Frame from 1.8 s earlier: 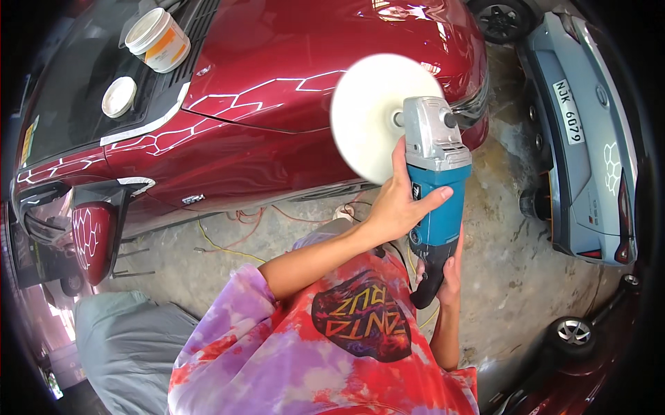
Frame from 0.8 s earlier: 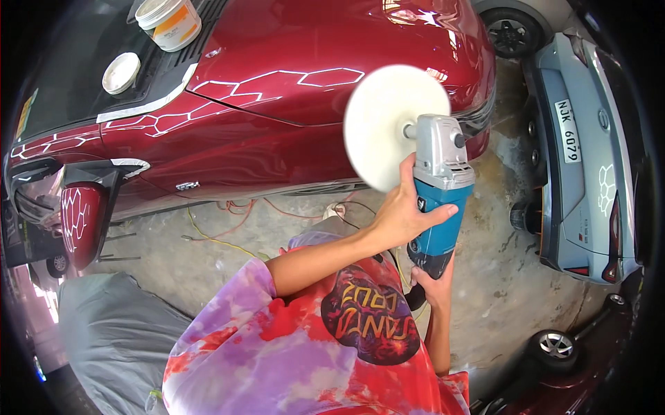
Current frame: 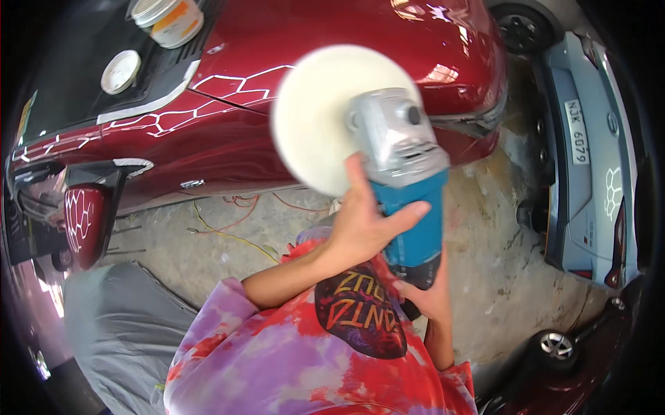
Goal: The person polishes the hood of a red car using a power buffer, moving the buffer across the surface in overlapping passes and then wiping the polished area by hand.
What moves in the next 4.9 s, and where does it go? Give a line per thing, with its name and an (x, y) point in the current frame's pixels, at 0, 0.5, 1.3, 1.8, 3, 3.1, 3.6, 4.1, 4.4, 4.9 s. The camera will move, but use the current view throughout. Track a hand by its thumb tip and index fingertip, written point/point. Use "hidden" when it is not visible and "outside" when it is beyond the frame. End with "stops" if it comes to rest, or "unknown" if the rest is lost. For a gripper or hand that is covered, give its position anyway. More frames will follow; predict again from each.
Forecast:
teal power buffer with white pad: (395, 161) (355, 70) (406, 84) (235, 98) (206, 190) (218, 182) (424, 169) (243, 199) (257, 199) (362, 166)
left hand: (423, 202)/(372, 152) (362, 57)/(329, 62) (418, 60)/(392, 65) (216, 98)/(242, 95) (203, 212)/(200, 183) (219, 211)/(209, 184) (431, 191)/(393, 139) (233, 220)/(245, 188) (259, 225)/(260, 197) (382, 216)/(344, 169)
right hand: (393, 285)/(428, 229) (461, 194)/(462, 136) (513, 234)/(526, 150) (360, 251)/(378, 85) (298, 269)/(289, 204) (312, 266)/(304, 207) (438, 264)/(450, 222) (323, 265)/(323, 207) (333, 255)/(339, 195) (367, 241)/(391, 202)

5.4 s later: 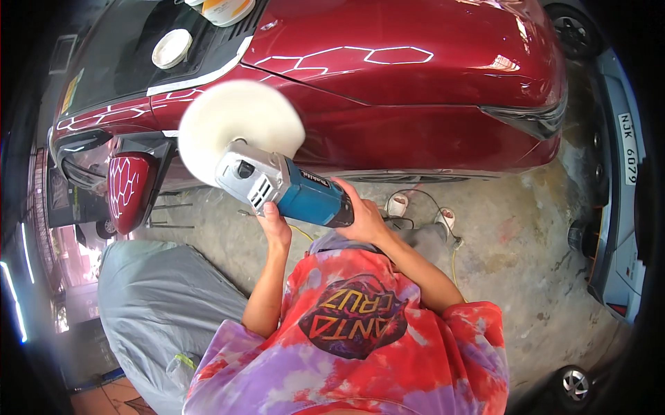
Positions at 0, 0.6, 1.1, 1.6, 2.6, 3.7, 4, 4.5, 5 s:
teal power buffer with white pad: (265, 178) (274, 174) (352, 202) (393, 199) (460, 198) (315, 201) (315, 204) (425, 201) (363, 211)
left hand: (262, 204)/(263, 179) (276, 205)/(269, 179) (348, 229)/(353, 211) (381, 233)/(376, 206) (457, 226)/(446, 200) (289, 217)/(301, 199) (292, 217)/(305, 199) (396, 220)/(413, 202) (333, 224)/(351, 209)
right hand: (336, 223)/(338, 176) (333, 224)/(346, 178) (412, 253)/(417, 204) (452, 260)/(461, 209) (488, 252)/(501, 212) (377, 219)/(354, 182) (375, 216)/(352, 181) (485, 227)/(473, 187) (422, 226)/(399, 192)

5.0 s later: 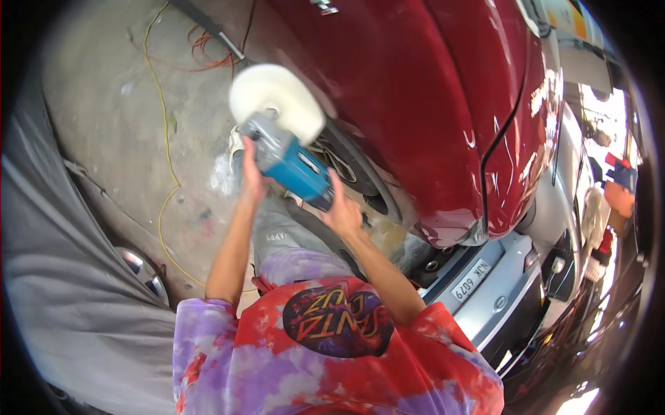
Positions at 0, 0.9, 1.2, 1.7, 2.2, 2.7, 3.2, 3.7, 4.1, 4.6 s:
teal power buffer with white pad: (283, 150) (372, 239) (300, 181) (281, 133) (398, 246) (279, 89) (356, 178) (220, 44) (330, 180) (362, 195)
left hand: (245, 138)/(266, 135) (380, 254)/(365, 237) (294, 180)/(287, 182) (280, 171)/(278, 131) (394, 275)/(407, 243) (261, 137)/(275, 91) (348, 232)/(368, 167) (199, 87)/(216, 55) (321, 235)/(343, 186) (349, 243)/(373, 195)
right hand: (323, 211)/(337, 169) (347, 278)/(374, 263) (303, 245)/(332, 220) (240, 209)/(282, 184) (324, 254)/(329, 247) (237, 195)/(289, 174) (279, 248)/(331, 237) (201, 181)/(258, 142) (249, 218)/(287, 214) (270, 213)/(298, 207)

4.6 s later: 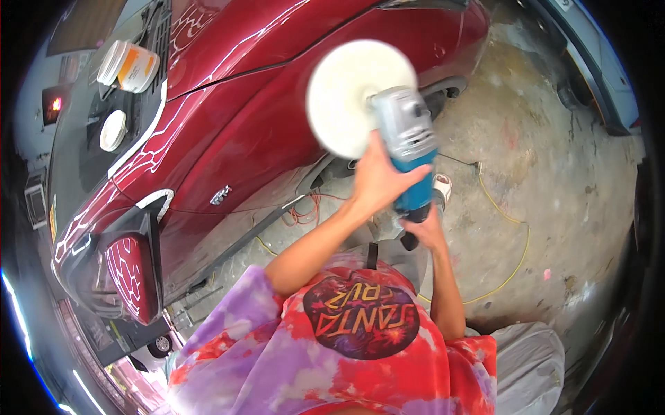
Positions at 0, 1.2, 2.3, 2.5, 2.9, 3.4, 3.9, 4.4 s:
teal power buffer with white pad: (400, 135) (431, 116) (433, 120) (375, 156) (289, 220) (460, 124) (404, 157) (357, 183)
left hand: (428, 169)/(389, 133) (438, 150)/(436, 118) (440, 163)/(427, 126) (382, 199)/(364, 165) (317, 244)/(287, 222) (475, 156)/(446, 120) (420, 195)/(390, 157) (383, 217)/(356, 187)
right hand: (401, 220)/(414, 190) (363, 186)/(360, 158) (390, 191)/(381, 175) (337, 227)/(333, 204) (332, 255)/(331, 222) (451, 211)/(451, 191) (411, 231)/(410, 204) (382, 243)/(387, 213)

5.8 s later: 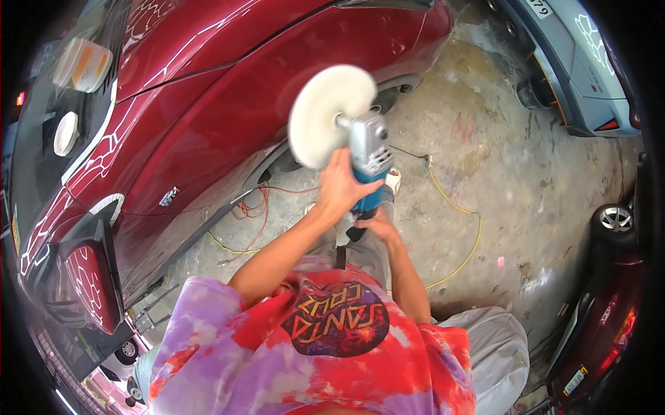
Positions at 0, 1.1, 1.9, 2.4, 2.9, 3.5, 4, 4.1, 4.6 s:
teal power buffer with white pad: (362, 147) (322, 157) (355, 122) (281, 165) (209, 225) (225, 158) (168, 227) (160, 214) (150, 214)
left hand: (379, 182)/(352, 150) (348, 192)/(316, 161) (374, 161)/(340, 127) (291, 186)/(260, 165) (187, 260)/(199, 229) (217, 189)/(193, 168) (146, 249)/(156, 230) (132, 249)/(146, 220) (128, 230)/(135, 215)
right hand: (355, 223)/(355, 204) (345, 224)/(348, 193) (363, 209)/(374, 177) (339, 216)/(344, 172) (283, 221)/(261, 182) (316, 202)/(312, 145) (253, 253)/(243, 190) (254, 265)/(253, 191) (246, 294)/(253, 207)

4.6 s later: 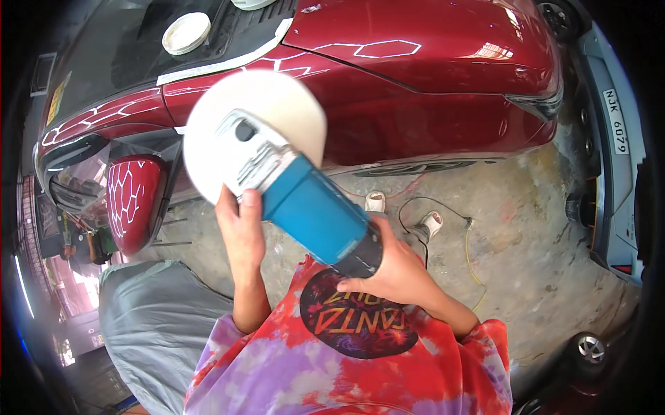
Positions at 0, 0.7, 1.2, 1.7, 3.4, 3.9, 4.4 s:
teal power buffer with white pad: (275, 176) (354, 158) (302, 184) (421, 185) (349, 187) (356, 170) (560, 127)
left hand: (251, 183)/(247, 165) (360, 195)/(323, 157) (317, 219)/(292, 182) (418, 235)/(405, 186) (341, 193)/(334, 181) (309, 174)/(320, 148) (566, 115)/(531, 92)
right hand: (342, 288)/(370, 216) (377, 284)/(411, 227) (376, 235)/(386, 183) (423, 253)/(442, 219) (392, 238)/(408, 203) (428, 247)/(438, 189) (556, 225)/(561, 192)

